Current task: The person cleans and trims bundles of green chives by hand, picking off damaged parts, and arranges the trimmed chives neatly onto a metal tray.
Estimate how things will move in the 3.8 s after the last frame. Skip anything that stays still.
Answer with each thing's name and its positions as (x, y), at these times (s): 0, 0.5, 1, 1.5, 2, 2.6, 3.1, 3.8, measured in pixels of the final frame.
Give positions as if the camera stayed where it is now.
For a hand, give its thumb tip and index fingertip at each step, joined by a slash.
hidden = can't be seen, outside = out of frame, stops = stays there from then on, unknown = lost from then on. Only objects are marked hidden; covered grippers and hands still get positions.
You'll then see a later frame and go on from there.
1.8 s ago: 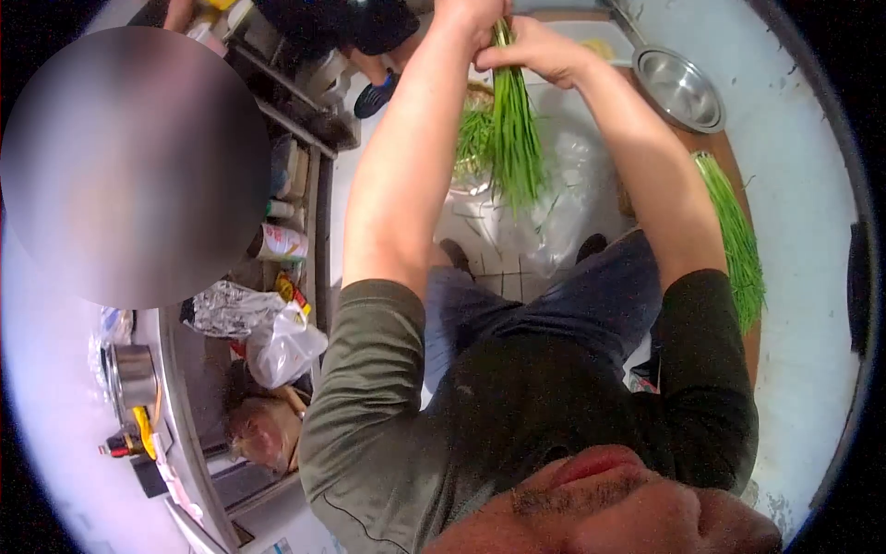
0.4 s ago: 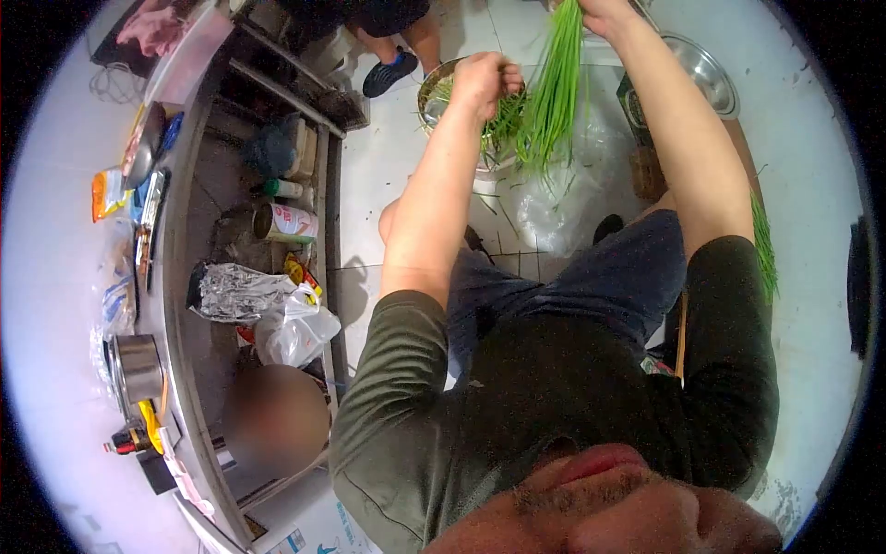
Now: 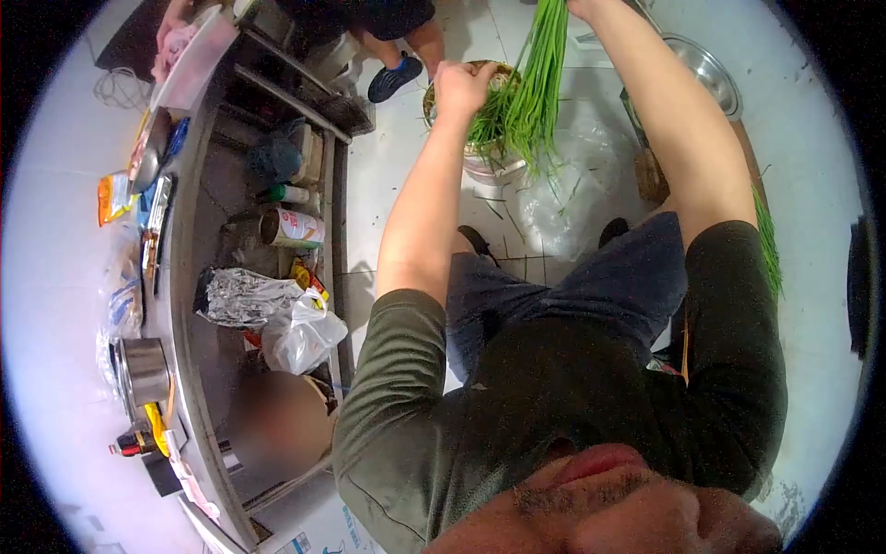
bunch of green chives: (543, 62) (539, 60) (545, 61) (547, 61) (544, 67) (534, 82) stops
left hand: (484, 69)/(474, 65) (525, 69)/(514, 63) (514, 58)/(517, 50) (523, 36)/(525, 39) (530, 37)/(512, 33) (528, 37)/(508, 47) (517, 31)/(506, 41) outside/(463, 4)
right hand: outside outside outside outside outside outside/(509, 5) (511, 25)/(498, 11) (505, 38)/(486, 23)

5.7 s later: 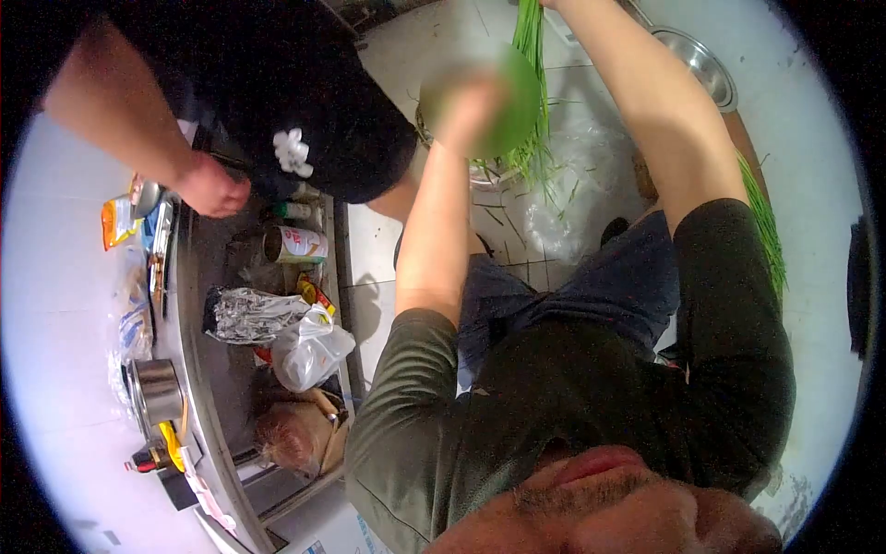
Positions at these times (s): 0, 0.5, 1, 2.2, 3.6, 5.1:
bunch of green chives: hidden hidden hidden (608, 39) (747, 193) hidden

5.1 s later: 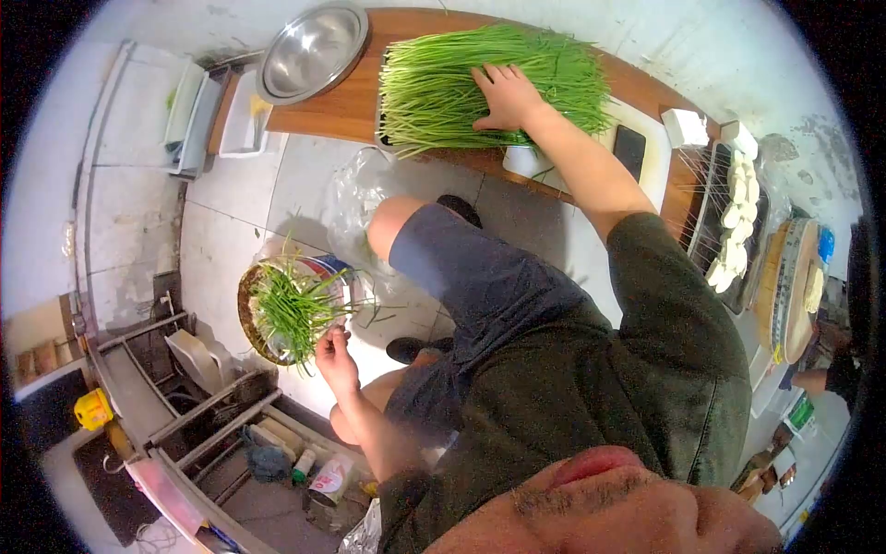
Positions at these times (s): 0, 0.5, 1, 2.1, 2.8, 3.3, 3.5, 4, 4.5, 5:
left hand: (337, 330)/(340, 327) (339, 330)/(344, 329) (342, 328)/(346, 327) (350, 324)/(353, 323) (353, 318)/(357, 318) (354, 319)/(358, 318) (354, 319)/(356, 317) stops
right hand: (477, 118)/(477, 66) (468, 116)/(481, 63) (466, 115)/(483, 68) (460, 102)/(470, 60) (469, 107)/(472, 80) (469, 107)/(474, 75) (470, 104)/(475, 69) (473, 100)/(468, 79) (472, 107)/(463, 79) (456, 106)/(452, 83)

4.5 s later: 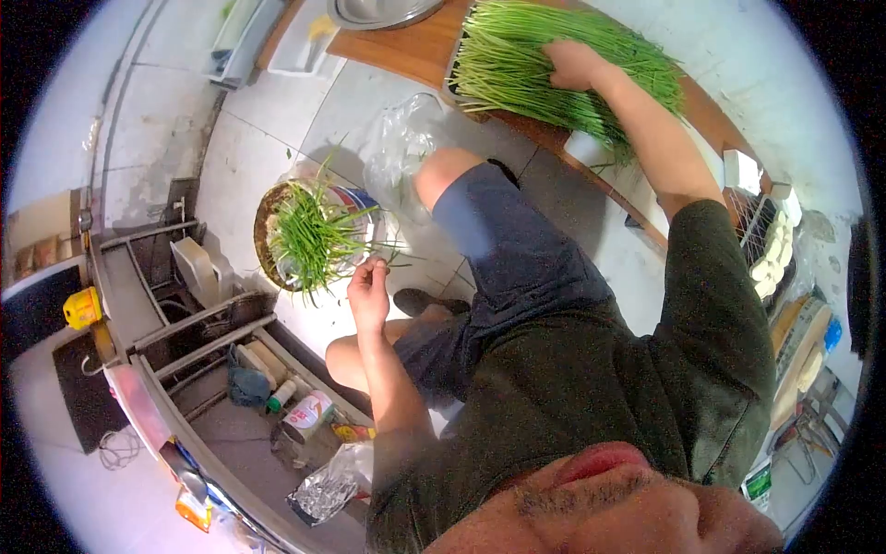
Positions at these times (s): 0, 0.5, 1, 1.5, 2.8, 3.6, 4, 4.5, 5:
bunch of green chives: hidden hidden (574, 57) (570, 58) hidden (177, 201) (224, 262) (264, 253) (260, 253)
left hand: (380, 264)/(382, 260) (382, 265)/(383, 262) (457, 135)/(467, 128) (516, 36)/(519, 36) (571, 40)/(549, 29) (123, 230)/(132, 200) (163, 291)/(167, 278) (153, 325)/(156, 315) (199, 255)/(204, 233)
right hand: (552, 82)/(548, 53) (536, 76)/(537, 53) (543, 51)/(546, 39) (551, 60)/(545, 43) unknown

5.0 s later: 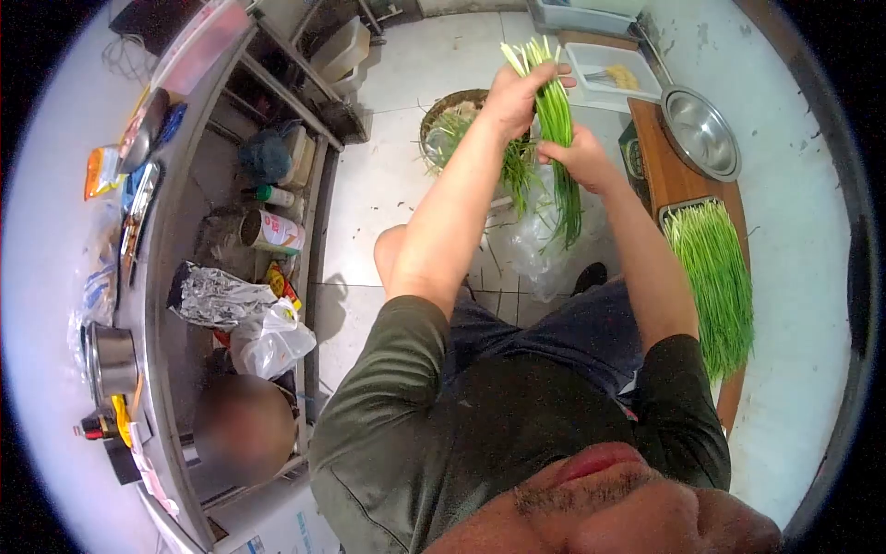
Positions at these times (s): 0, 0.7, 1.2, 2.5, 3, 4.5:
bunch of green chives: (555, 125) (549, 119) (565, 111) (590, 93) (666, 126) (734, 267)
left hand: (549, 65)/(555, 64) (564, 48)/(570, 61) (531, 31)/(576, 65) (588, 168)/(587, 171) (539, 113)/(512, 98) (522, 190)/(515, 186)
right hand: (540, 144)/(542, 139) (546, 93)/(535, 61) (546, 19)/(545, 28) outside/(555, 11) (705, 82)/(700, 88) (720, 234)/(736, 239)

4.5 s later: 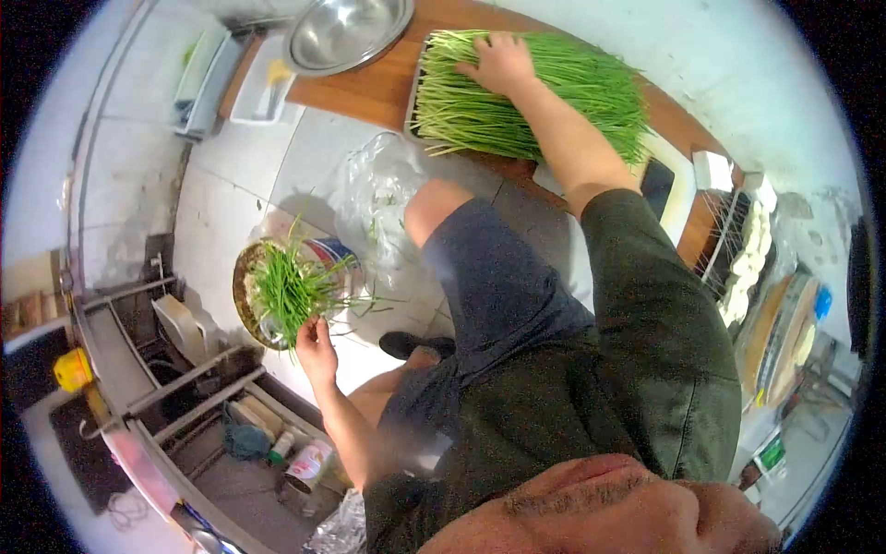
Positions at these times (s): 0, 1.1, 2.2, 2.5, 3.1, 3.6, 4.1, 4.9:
bunch of green chives: hidden hidden hidden hidden (509, 128) (514, 130) (528, 80) (662, 63)
left hand: (321, 321)/(317, 318) (336, 316)/(333, 314) (496, 155)/(499, 152) (496, 140)/(497, 135) (486, 135)/(478, 128) (487, 132)/(486, 123) (483, 139)/(477, 130) (502, 141)/(494, 134)
right hand: (462, 64)/(480, 39) (495, 123)/(497, 92) (504, 118)/(495, 102) (511, 119)/(502, 102) (517, 133)/(506, 116) (509, 146)/(505, 115) (522, 98)/(530, 82) (639, 33)/(643, 39)

